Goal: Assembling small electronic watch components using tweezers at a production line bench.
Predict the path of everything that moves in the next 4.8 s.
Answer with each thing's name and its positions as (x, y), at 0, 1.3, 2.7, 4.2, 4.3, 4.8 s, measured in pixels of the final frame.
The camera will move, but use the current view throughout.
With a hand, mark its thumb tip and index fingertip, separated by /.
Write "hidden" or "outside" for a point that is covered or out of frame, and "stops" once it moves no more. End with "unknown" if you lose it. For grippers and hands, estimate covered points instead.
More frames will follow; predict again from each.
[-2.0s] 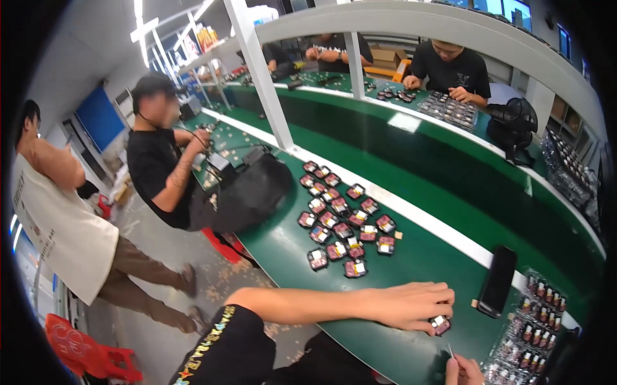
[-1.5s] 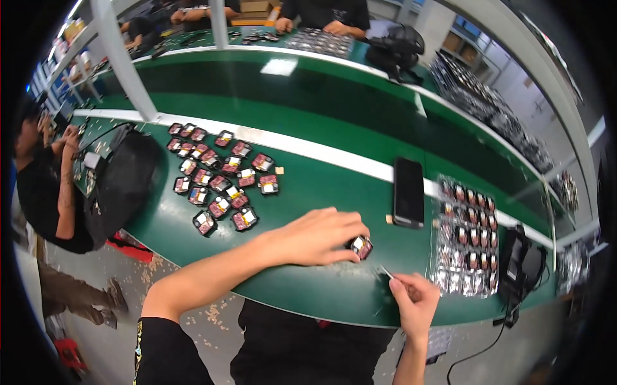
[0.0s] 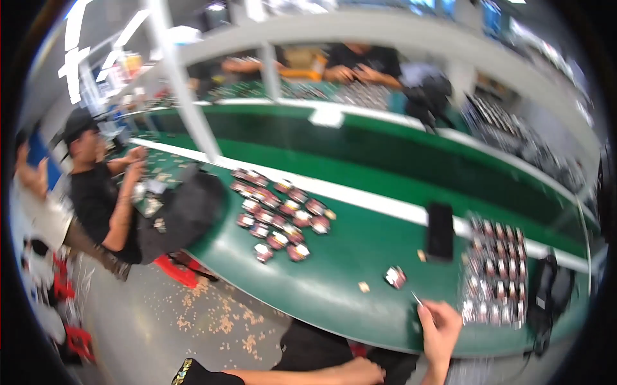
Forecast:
metal tweezers: (422, 306) (412, 308) (409, 309) (406, 311) (412, 312) (420, 313)
open black watch case with red circuit board: (395, 277) (384, 303) (382, 301) (379, 302) (378, 300) (367, 287)
left hand: (378, 379)/(376, 376) (373, 314)/(391, 286) (375, 314)/(387, 288) (371, 313)/(384, 290) (369, 312)/(384, 289) (365, 299)/(379, 276)
right hand: (420, 310)/(423, 304) (408, 307)/(410, 301) (407, 313)/(407, 301) (406, 312)/(405, 301) (408, 313)/(411, 303) (414, 310)/(419, 301)

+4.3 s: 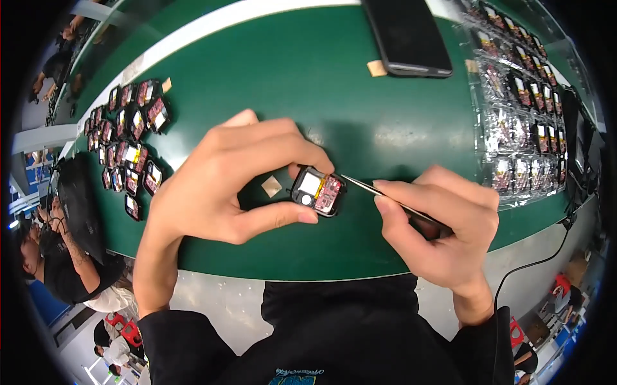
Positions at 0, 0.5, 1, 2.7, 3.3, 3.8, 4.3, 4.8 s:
metal tweezers: (393, 202) (411, 206) (403, 204) (401, 201) (417, 203) (418, 201) (411, 200) (399, 196)
open black watch case with red circuit board: (317, 191) (284, 171) (493, 36) (485, 42) stops
open black watch case with red circuit board: (157, 115) (157, 115) hidden (150, 90) (341, 181) (335, 166) (340, 189) (339, 188)
left hand: (306, 226)/(315, 169) (291, 199)/(292, 146) (498, 59)/(502, 25) (177, 81)/(163, 55) (343, 191)/(382, 128) (315, 201)/(316, 140) (324, 220)/(340, 158) (323, 227)/(332, 158)
right hand: (388, 202)/(386, 185) (397, 202)/(402, 183) (388, 206)/(387, 186) (394, 201)/(396, 183) (406, 198)/(410, 180) (405, 199)/(408, 179) (403, 199)/(404, 182) (392, 196)/(387, 182)

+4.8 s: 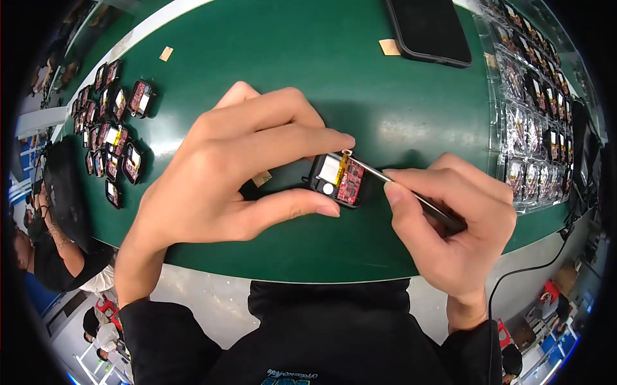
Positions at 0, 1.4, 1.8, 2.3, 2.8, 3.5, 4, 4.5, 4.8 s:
metal tweezers: (405, 192) (398, 196) (402, 199) (398, 199) (406, 202) (395, 220) (389, 207) (409, 215) (408, 209)
open black watch case with red circuit board: (338, 179) (330, 184) (332, 186) (329, 185) (328, 180) (359, 74) (557, 182) stops
open black watch case with red circuit board: hidden hidden hidden hidden hidden (86, 35) (86, 35) (86, 35) (110, 37)
left hand: (317, 222)/(331, 144) (310, 234)/(327, 149) (311, 227)/(328, 159) (310, 224)/(327, 156) (308, 215)/(327, 152) (359, 131)/(351, 29) (546, 190)/(562, 173) outside (125, 30)/(113, 39)
right hand: (396, 191)/(393, 175) (396, 200)/(387, 177) (393, 198)/(386, 178) (391, 198)/(383, 175) (400, 203)/(401, 182) (385, 225)/(389, 203) (385, 216)/(381, 194) (394, 217)/(394, 198) (396, 209)/(395, 192)

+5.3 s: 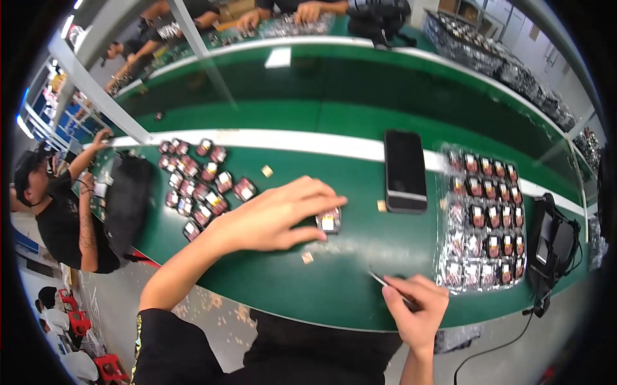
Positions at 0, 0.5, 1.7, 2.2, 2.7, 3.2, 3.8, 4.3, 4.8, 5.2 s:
metal tweezers: (393, 290) (396, 294) hidden (387, 290) (379, 283) (372, 279) (377, 288) stops
open black watch case with red circuit board: (329, 219) (349, 253) (351, 252) (348, 270) (346, 270) (346, 268) (341, 275) stops
left hand: (323, 239)/(349, 200) (334, 274)/(345, 259) (334, 271)/(347, 230) (335, 294)/(349, 257) (332, 297)/(345, 255) (334, 295)/(345, 255) (323, 300)/(341, 261) (326, 300)/(341, 262) (328, 300)/(339, 265) (329, 298)/(338, 267)

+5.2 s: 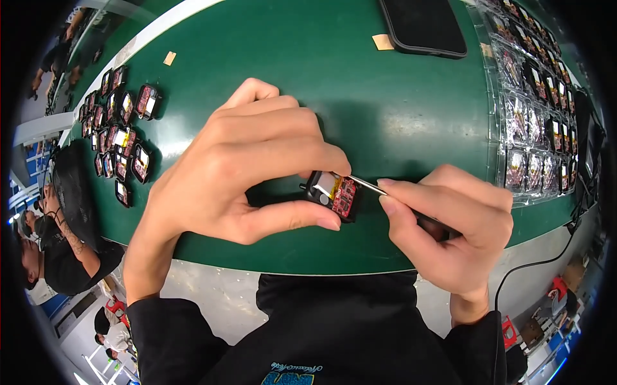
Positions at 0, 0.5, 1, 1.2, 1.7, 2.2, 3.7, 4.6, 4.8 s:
metal tweezers: (403, 205) (419, 213) (413, 220) (414, 213) (414, 212) (419, 217) (423, 205) (403, 189) (392, 182)
open black watch case with red circuit board: (332, 193) (330, 185) (273, 134) (512, 140) (554, 178) stops
open black watch case with red circuit board: hidden hidden hidden hidden hidden (125, 26) (340, 177) (336, 176) (337, 170)
left hand: (321, 231)/(325, 170) (316, 216)/(333, 159) (286, 172)/(277, 98) (471, 180)/(505, 97) (533, 139)/(552, 125) (139, 23)/(129, 27) (324, 207)/(343, 143) (318, 220)/(331, 142) (327, 215)/(331, 139)
right hand: (395, 200)/(387, 180) (406, 212)/(410, 193) (400, 217)/(409, 197) (395, 214)/(402, 192) (399, 210)/(403, 191) (406, 214)/(407, 197) (413, 204)/(416, 183) (394, 187)/(390, 172) (395, 188)/(394, 165)

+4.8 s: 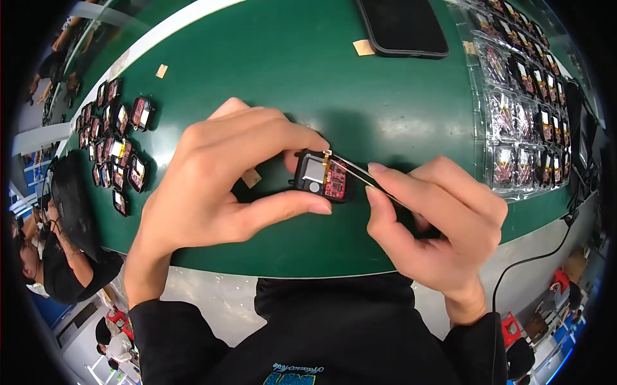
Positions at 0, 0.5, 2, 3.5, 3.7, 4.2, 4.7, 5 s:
metal tweezers: (378, 184) (385, 196) (385, 203) (380, 208) (394, 210) (396, 207) (402, 194) (405, 196)
open black watch case with red circuit board: (322, 175) (315, 187) (315, 192) (520, 118) (529, 125) stops
open black watch case with red circuit board: hidden hidden hidden hidden hidden (93, 63) (97, 59) (83, 104)
left hand: (315, 219)/(316, 145) (300, 230)/(309, 153) (302, 231)/(310, 169) (504, 117)/(524, 103) (473, 62)/(492, 45) (115, 50)/(102, 60) (120, 51)/(115, 53) (111, 86)/(111, 86)
right hand: (382, 190)/(378, 167) (378, 193)/(370, 173) (377, 198)/(369, 185) (364, 211)/(364, 192) (380, 212)/(382, 193) (385, 204)/(383, 187) (386, 190)/(389, 173) (390, 189)/(390, 172)

